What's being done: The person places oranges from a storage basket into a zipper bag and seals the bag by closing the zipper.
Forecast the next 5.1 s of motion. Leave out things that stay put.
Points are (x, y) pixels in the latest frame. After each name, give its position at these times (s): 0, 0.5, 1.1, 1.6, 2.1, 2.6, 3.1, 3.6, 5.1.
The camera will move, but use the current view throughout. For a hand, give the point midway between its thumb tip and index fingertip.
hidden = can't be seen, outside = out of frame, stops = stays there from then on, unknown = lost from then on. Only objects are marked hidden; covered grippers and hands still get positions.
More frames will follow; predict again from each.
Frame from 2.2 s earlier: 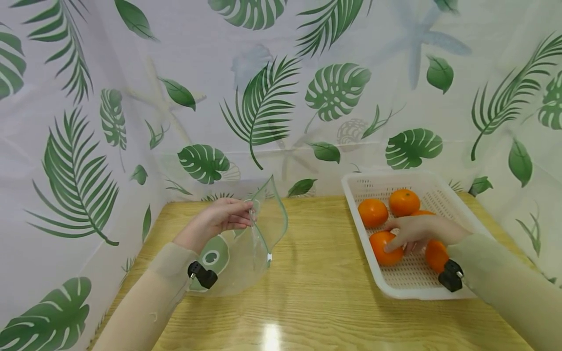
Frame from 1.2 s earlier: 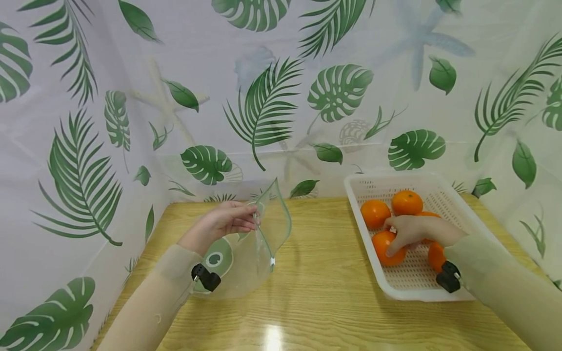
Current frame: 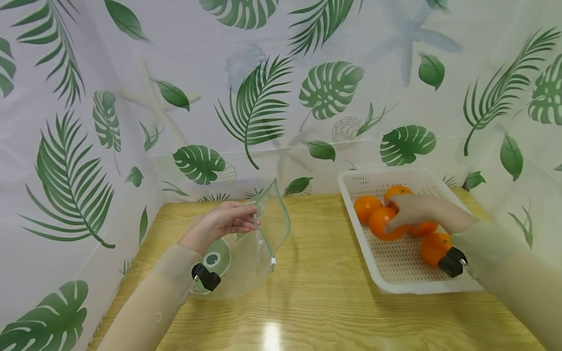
orange: (385, 223) (386, 215) (376, 209) (354, 208) (335, 207) (320, 205) (301, 202) (286, 204) (247, 252)
right hand: (386, 215) (385, 211) (375, 205) (356, 204) (339, 203) (323, 201) (308, 199) (295, 199) (292, 212)

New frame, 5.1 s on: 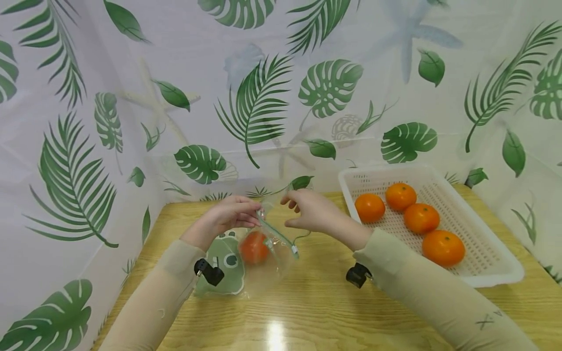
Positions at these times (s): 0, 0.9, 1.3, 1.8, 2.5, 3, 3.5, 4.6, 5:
right hand: (292, 211) (312, 205) (323, 205) (337, 205) (350, 205) (360, 207) (368, 205) (368, 204) (365, 203)

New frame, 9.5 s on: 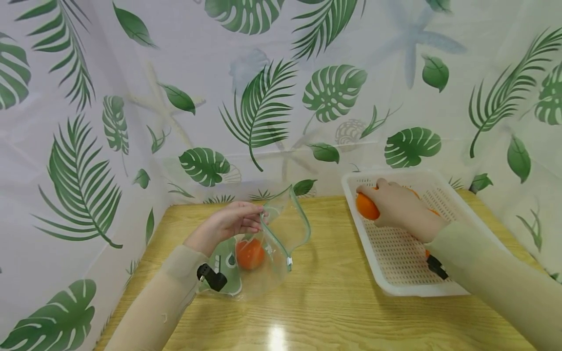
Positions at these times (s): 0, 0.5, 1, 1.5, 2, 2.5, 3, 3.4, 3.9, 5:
orange: (368, 205) (360, 204) (350, 205) (343, 205) (336, 202) (318, 204) (302, 210) (295, 216) (291, 222) (282, 227)
right hand: (366, 203) (357, 203) (351, 205) (345, 206) (339, 202) (321, 206) (307, 210) (299, 215) (298, 219) (293, 220)

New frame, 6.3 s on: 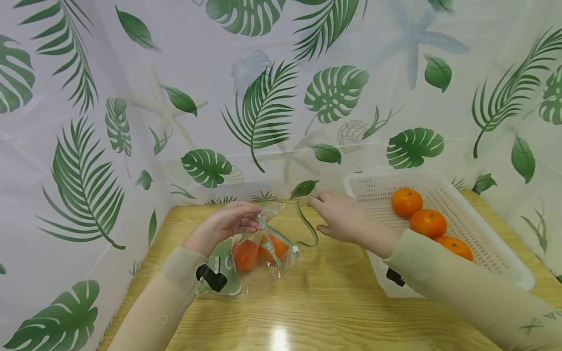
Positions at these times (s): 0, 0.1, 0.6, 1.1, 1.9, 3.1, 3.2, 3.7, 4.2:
right hand: (320, 213) (322, 213) (333, 212) (344, 212) (360, 208) (387, 206) (390, 206) (404, 211) (411, 217)

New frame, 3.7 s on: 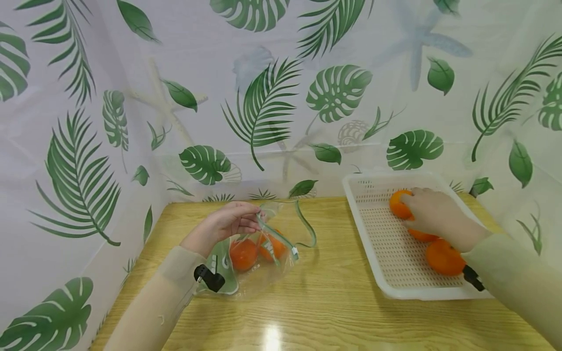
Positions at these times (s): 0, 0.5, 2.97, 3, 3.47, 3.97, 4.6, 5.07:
orange: (422, 231) (423, 227) hidden hidden hidden (408, 218) (398, 217) (392, 216)

